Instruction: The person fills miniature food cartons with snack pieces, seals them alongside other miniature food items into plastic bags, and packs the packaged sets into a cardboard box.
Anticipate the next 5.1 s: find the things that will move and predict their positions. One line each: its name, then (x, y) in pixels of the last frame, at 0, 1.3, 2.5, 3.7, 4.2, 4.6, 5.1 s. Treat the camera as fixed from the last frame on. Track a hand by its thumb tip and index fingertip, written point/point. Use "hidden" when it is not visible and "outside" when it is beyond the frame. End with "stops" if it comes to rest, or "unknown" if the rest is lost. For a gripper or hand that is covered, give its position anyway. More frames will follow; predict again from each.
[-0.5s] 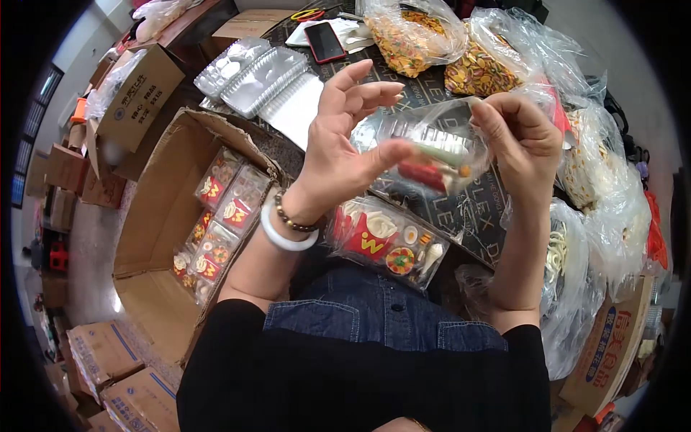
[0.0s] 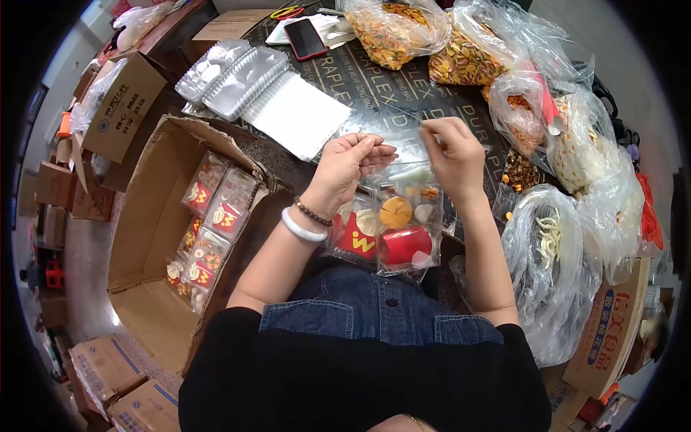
bagged miniature food set with red carton: (408, 216) (405, 198) (428, 259) (344, 245) (210, 221) (147, 221) (182, 240)
bagged miniature food set with red carton: (354, 232) (354, 232) (384, 250) (357, 247) (248, 212) (171, 215) hidden
left hand: (370, 135)/(380, 139) (367, 143)/(377, 141) (384, 227)/(382, 191) (329, 286)/(282, 231) (193, 231)/(196, 183) (144, 242)/(150, 232) (182, 252)/(183, 254)
right hand: (423, 132)/(429, 127) (435, 156)/(432, 153) (511, 388)/(515, 395) (398, 234)/(379, 227) (283, 189)/(279, 168) (205, 181)/(213, 154) (304, 177)/(312, 164)

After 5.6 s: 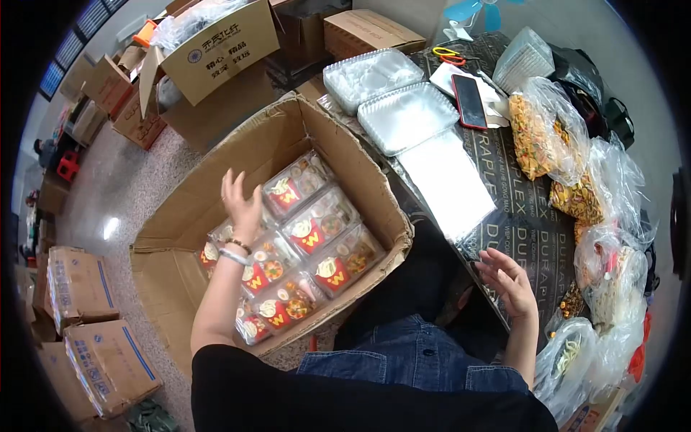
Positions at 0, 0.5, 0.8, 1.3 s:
left hand: (257, 189)/(241, 174) (382, 94)/(369, 92) (379, 94)/(366, 92) (376, 93)/(372, 94)
right hand: (496, 272)/(490, 250) (485, 252)/(478, 225) (436, 152)/(428, 135) (391, 106)/(387, 95)

